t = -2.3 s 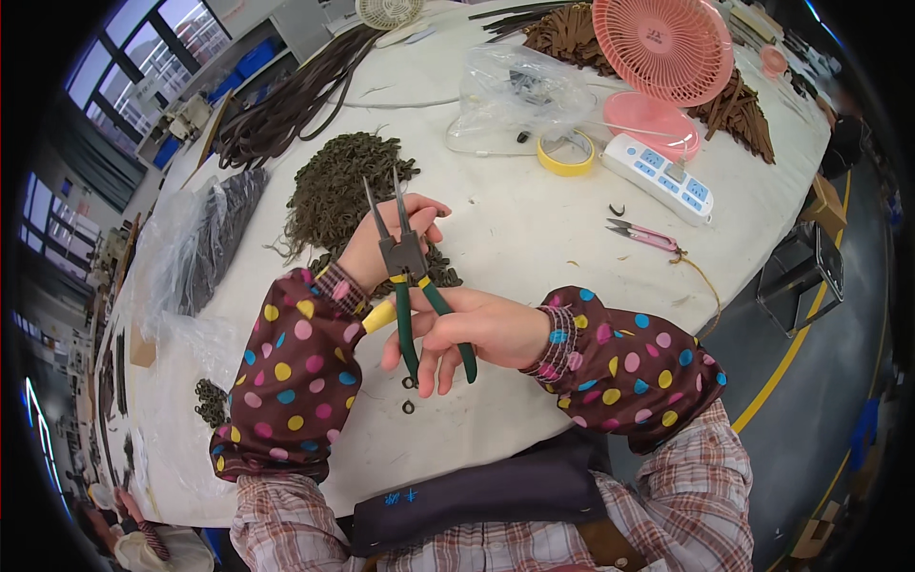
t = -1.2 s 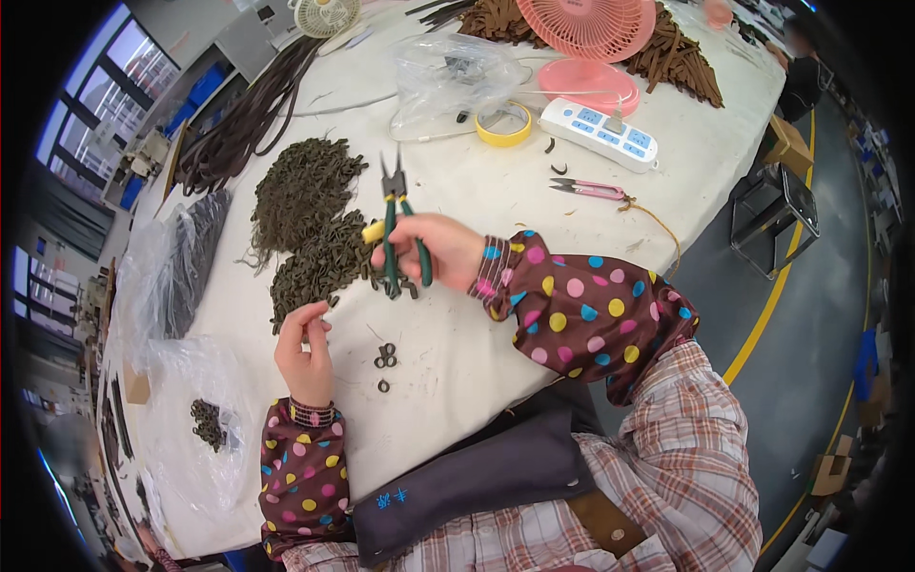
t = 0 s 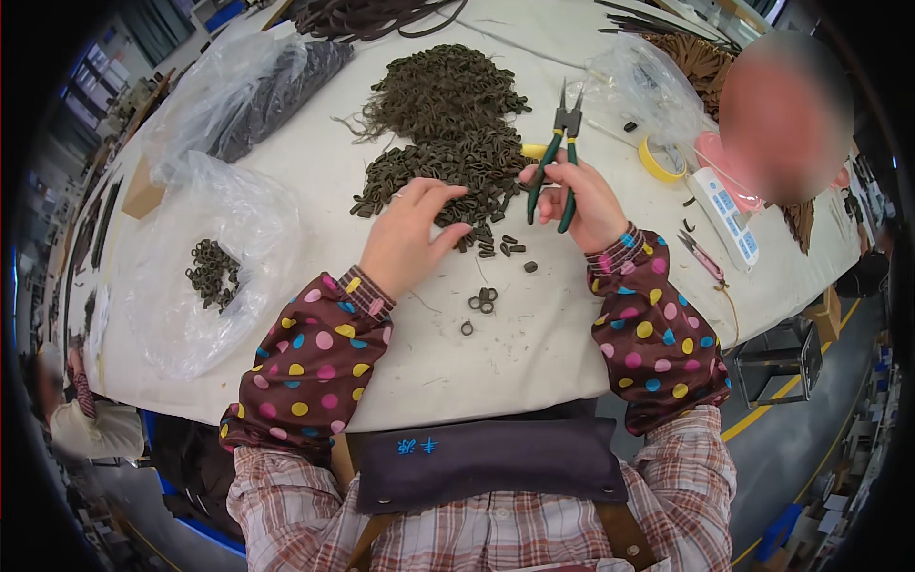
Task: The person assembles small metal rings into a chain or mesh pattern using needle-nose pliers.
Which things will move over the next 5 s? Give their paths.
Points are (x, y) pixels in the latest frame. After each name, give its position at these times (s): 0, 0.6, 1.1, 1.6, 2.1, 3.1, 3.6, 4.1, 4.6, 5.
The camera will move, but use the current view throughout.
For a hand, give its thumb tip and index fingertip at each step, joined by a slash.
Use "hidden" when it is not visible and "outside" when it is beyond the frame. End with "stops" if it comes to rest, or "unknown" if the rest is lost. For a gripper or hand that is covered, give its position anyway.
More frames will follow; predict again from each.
green-handled pliers: (568, 127) (604, 120) (547, 151) (490, 228) (483, 250) (481, 249) (485, 245) (487, 241) (560, 157) (611, 129)
small dark olive ring: hidden (497, 221) (473, 203) (450, 190) (453, 190) (460, 202) (469, 207) (430, 162) hidden hidden
left hand: (463, 231)/(464, 190) (491, 228)/(496, 213) (464, 208)/(468, 199) (433, 179)/(451, 175) (437, 184)/(449, 171) (453, 178)/(479, 179) (459, 186)/(486, 202) (429, 168)/(445, 165) (475, 343)/(496, 297) (524, 231)/(527, 213)
right hand: (551, 165)/(534, 161) (584, 150)/(565, 147) (549, 227)/(494, 189) (516, 300)/(460, 273) (518, 321)/(452, 305) (510, 305)/(467, 299) (494, 286)/(474, 295) (519, 289)/(472, 278) (567, 219)/(523, 195) (610, 178)/(566, 162)

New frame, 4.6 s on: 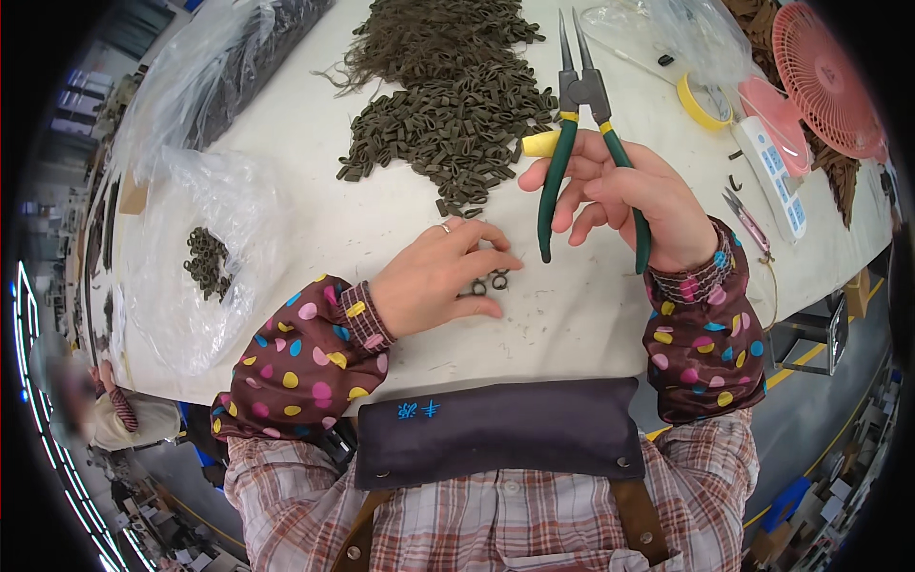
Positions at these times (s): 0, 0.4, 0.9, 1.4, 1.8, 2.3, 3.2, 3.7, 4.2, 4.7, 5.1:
green-handled pliers: (585, 97) (653, 64) (576, 113) (481, 220) (481, 217) (496, 192) (488, 192) (489, 189) (490, 187) stops
small dark olive ring: (575, 176) (575, 176) (516, 154) (444, 133) (443, 141) (475, 137) (466, 141) (464, 132) stops
left hand: (490, 314)/(513, 262) (545, 184)/(548, 161) (516, 151)/(520, 144) (429, 118)/(454, 120) (432, 130)/(452, 118) (467, 127)/(496, 132) (455, 128)/(481, 131) (450, 125)/(484, 127) (451, 127)/(483, 126) (452, 122)/(484, 120) (452, 122)/(483, 118)
right hand: (596, 179)/(539, 145) (653, 129)/(594, 103) (602, 215)/(523, 175) (512, 301)/(454, 286) (509, 292)/(457, 284) (515, 264)/(472, 248) (505, 265)/(483, 257) (516, 262)/(480, 268) (511, 261)/(488, 266) (511, 253)/(489, 256) (515, 253)/(494, 255)

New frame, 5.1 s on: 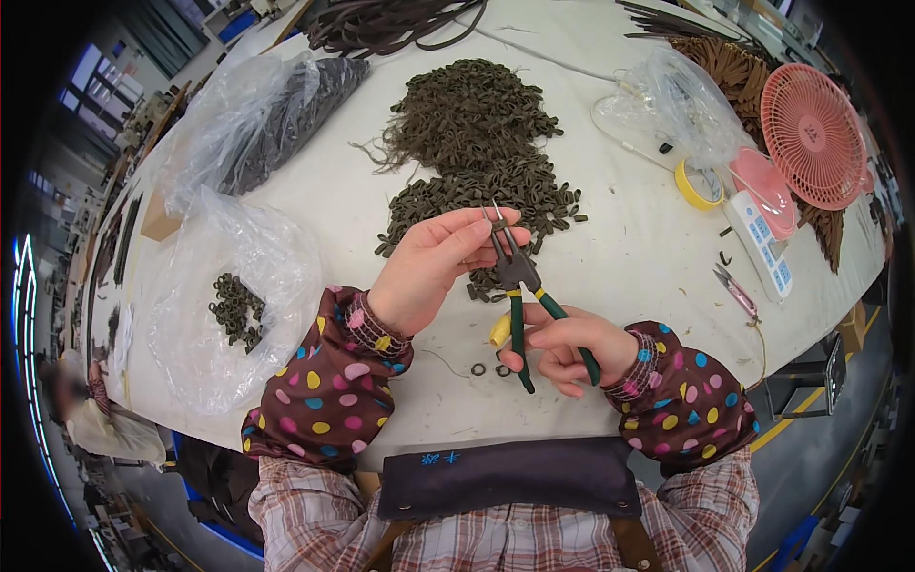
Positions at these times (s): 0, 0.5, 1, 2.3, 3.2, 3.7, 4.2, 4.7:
green-handled pliers: (518, 273) (516, 274) (517, 273) (564, 227) (511, 299) (519, 292) (520, 271) (524, 269)
small dark olive ring: hidden hidden hidden (494, 292) (479, 221) (500, 242) (510, 234) (514, 225)
left hand: (487, 219)/(510, 215) (487, 220)/(510, 218) (490, 221)/(511, 214) (486, 297)/(482, 286) (464, 202)/(481, 207) (495, 231)/(520, 218) (507, 214)/(527, 224) (508, 204)/(532, 220)
right hand: (534, 336)/(514, 336) (531, 335)/(514, 334) (535, 336)/(512, 334) (572, 307)/(525, 291) (539, 381)/(478, 363) (548, 375)/(489, 360) (543, 345)/(494, 328) (541, 337)/(505, 323)

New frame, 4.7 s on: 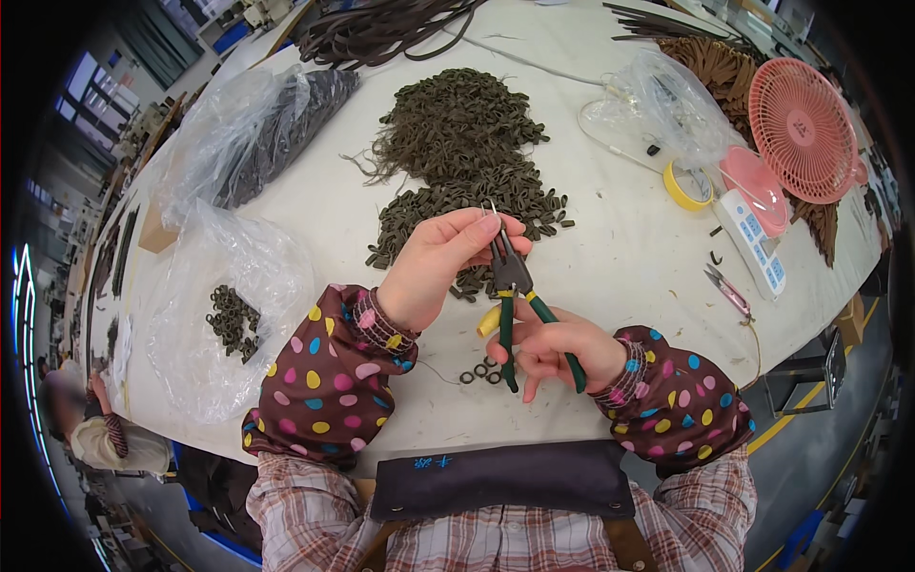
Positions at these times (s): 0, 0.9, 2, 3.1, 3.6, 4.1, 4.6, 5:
right hand: (528, 342)/(493, 330) (524, 339)/(497, 334) (522, 330)/(506, 334) (525, 336)/(502, 338) (525, 333)/(502, 337) (525, 334)/(501, 328) (529, 336)/(506, 329) (529, 334)/(513, 336)

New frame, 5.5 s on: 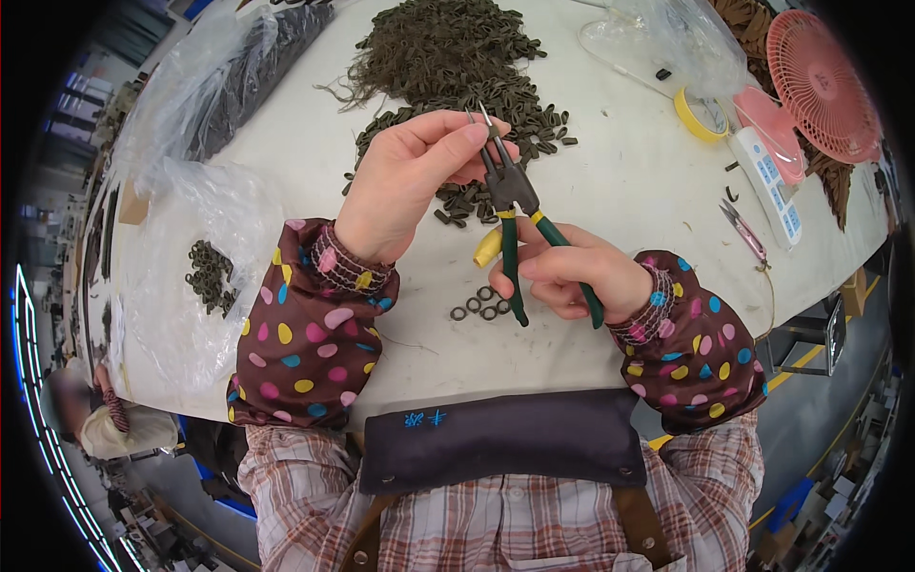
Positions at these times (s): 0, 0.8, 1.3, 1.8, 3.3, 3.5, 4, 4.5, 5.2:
green-handled pliers: (510, 190) (541, 164) (570, 129) (539, 167) (513, 198) (511, 192) (511, 188) (509, 193) (499, 178)
small dark olive ring: hidden hidden (440, 210) hidden (496, 146) (490, 146) (498, 142) (497, 147) (475, 120)
left hand: (481, 124)/(507, 129) (461, 227)/(469, 209) (438, 212)/(436, 198) (432, 210)/(430, 200) (484, 127)/(513, 144) (483, 125)/(511, 144) (487, 123)/(514, 138) (486, 128)/(510, 134) (462, 111)/(494, 115)
right hand: (535, 265)/(502, 259) (550, 257)/(496, 227) (570, 203)/(525, 190) (557, 259)/(502, 224) (535, 277)/(489, 271) (542, 261)/(488, 262) (525, 259)/(499, 248) (520, 259)/(496, 252) (531, 261)/(480, 262)

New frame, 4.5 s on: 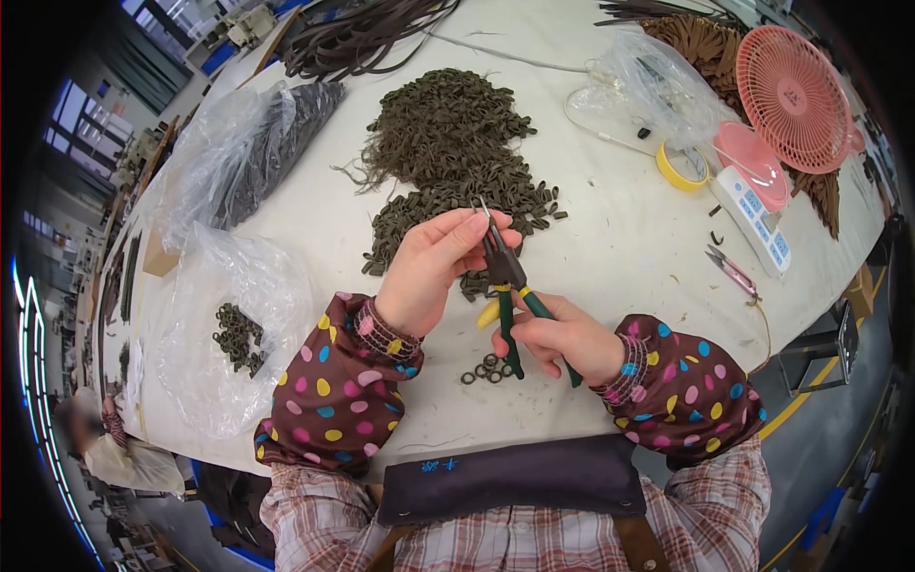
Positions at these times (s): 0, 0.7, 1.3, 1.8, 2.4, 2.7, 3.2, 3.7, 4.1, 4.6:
small dark olive ring: (490, 229) (470, 207) (474, 218) (473, 210) (473, 209) (471, 211) (472, 211) (475, 210) (476, 209) (479, 219)
left hand: (479, 214)/(501, 216) (458, 201)/(486, 200) (460, 203)/(487, 207) (460, 199)/(488, 204) (459, 202)/(488, 203) (461, 206)/(483, 204) (463, 207)/(485, 202) (464, 207)/(486, 202) (460, 203)/(489, 200) (465, 202)/(489, 209)
right hand: (516, 328)/(496, 322) (525, 329)/(482, 332) (525, 335)/(485, 316) stops

